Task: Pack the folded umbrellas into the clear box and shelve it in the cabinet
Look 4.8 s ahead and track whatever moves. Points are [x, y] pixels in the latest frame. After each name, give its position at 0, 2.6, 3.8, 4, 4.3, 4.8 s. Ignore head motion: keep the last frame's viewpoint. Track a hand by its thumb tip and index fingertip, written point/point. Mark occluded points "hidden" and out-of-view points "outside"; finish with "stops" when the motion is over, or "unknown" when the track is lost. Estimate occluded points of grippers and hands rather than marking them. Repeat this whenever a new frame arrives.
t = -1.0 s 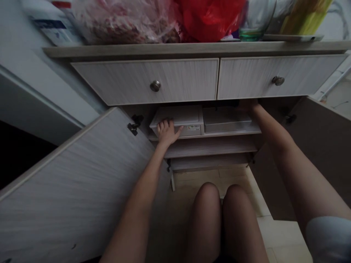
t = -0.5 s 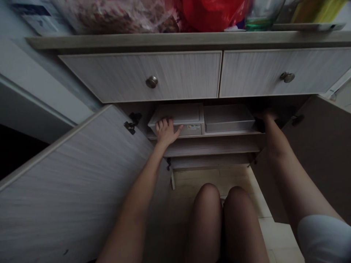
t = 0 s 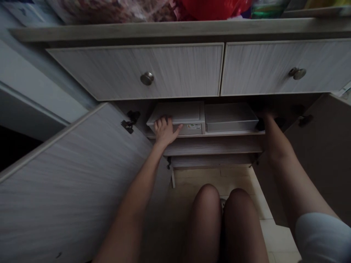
light wood cabinet door: [77, 190] [139, 174] [172, 142] [173, 139] [172, 138] [172, 136]
light wood cabinet door: [318, 153] [312, 173] [258, 138] [257, 136] [256, 135] [254, 135]
navy folded umbrella: [262, 118] [279, 132] hidden hidden hidden hidden
left hand: [181, 125]/[171, 119] [103, 243]/[110, 223] [213, 141]/[212, 143] [214, 137]/[213, 140] [215, 132]/[214, 136] [214, 128]/[213, 131]
right hand: [252, 109]/[267, 107] outside [232, 130]/[231, 131] [229, 126]/[228, 125] [227, 122]/[227, 120] [225, 118]/[226, 118]

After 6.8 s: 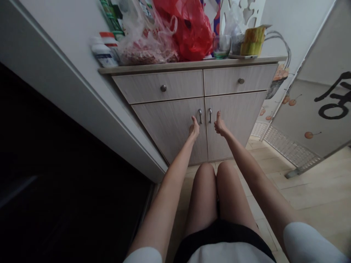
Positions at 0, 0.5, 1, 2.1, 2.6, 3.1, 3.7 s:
light wood cabinet door: [174, 130] [174, 130] [174, 130] [147, 157] [124, 164] [122, 164] [118, 163]
light wood cabinet door: [233, 124] [233, 124] [233, 124] [255, 134] [278, 140] [287, 139] [290, 137]

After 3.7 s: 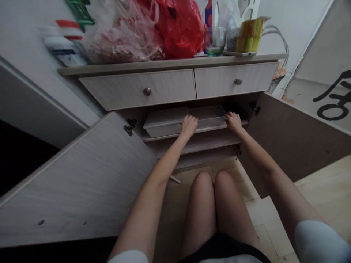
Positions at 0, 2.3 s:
clear plastic box: [210, 118] [209, 166]
left hand: [197, 123]/[199, 122] [184, 167]/[187, 163]
right hand: [226, 119]/[224, 117] [230, 127]/[230, 127]

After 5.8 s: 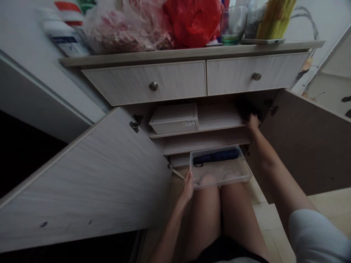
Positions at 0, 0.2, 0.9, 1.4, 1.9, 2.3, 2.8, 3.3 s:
blue plaid folded umbrella: hidden [243, 113] [222, 170] [218, 170] [217, 164] stops

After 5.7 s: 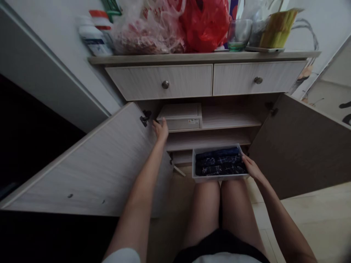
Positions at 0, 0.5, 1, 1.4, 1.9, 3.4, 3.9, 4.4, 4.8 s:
white plastic drawer case: [180, 117] [183, 117] [184, 120] [175, 133] [184, 139] [207, 137] [210, 124] [210, 119] [211, 117]
clear plastic box: [219, 164] [221, 164] [221, 163] [230, 162] [246, 142] hidden hidden hidden hidden
navy folded umbrella: [218, 153] [219, 153] [219, 153] [227, 151] [244, 132] hidden hidden hidden hidden
blue plaid folded umbrella: [219, 161] [221, 161] [221, 160] [229, 159] [244, 139] hidden hidden hidden hidden
black patterned folded umbrella: [221, 170] [223, 169] [222, 169] [231, 168] [246, 147] hidden hidden hidden hidden
left hand: [164, 121]/[156, 121] [166, 118]/[164, 120] [163, 123]/[167, 125] [149, 139]/[153, 139] [157, 146]/[161, 144] [180, 142]/[183, 143] [195, 133]/[192, 133] [197, 126]/[193, 127] [207, 134]/[203, 123]
right hand: [242, 156]/[237, 152] [244, 156]/[239, 152] [243, 156]/[238, 152] [253, 155]/[248, 152] [270, 138]/[267, 136] unknown

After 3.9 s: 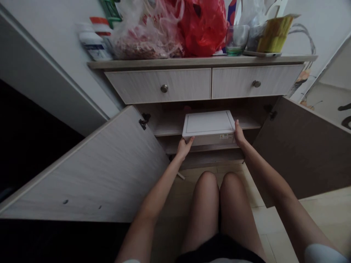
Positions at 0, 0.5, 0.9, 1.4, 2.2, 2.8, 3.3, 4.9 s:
light wood cabinet door: [106, 173] [106, 173] [106, 173] [106, 173] [106, 173] [106, 173] [106, 173] [127, 170]
white plastic drawer case: [210, 127] [209, 122] [210, 120] [209, 116] [208, 114] [208, 112] [208, 112] [210, 114]
left hand: [194, 136]/[192, 136] [196, 129]/[193, 130] [207, 137]/[203, 126] [207, 131]/[202, 120] [206, 123]/[202, 112] [205, 120]/[202, 110] [205, 119]/[201, 109] [93, 216]/[97, 206]

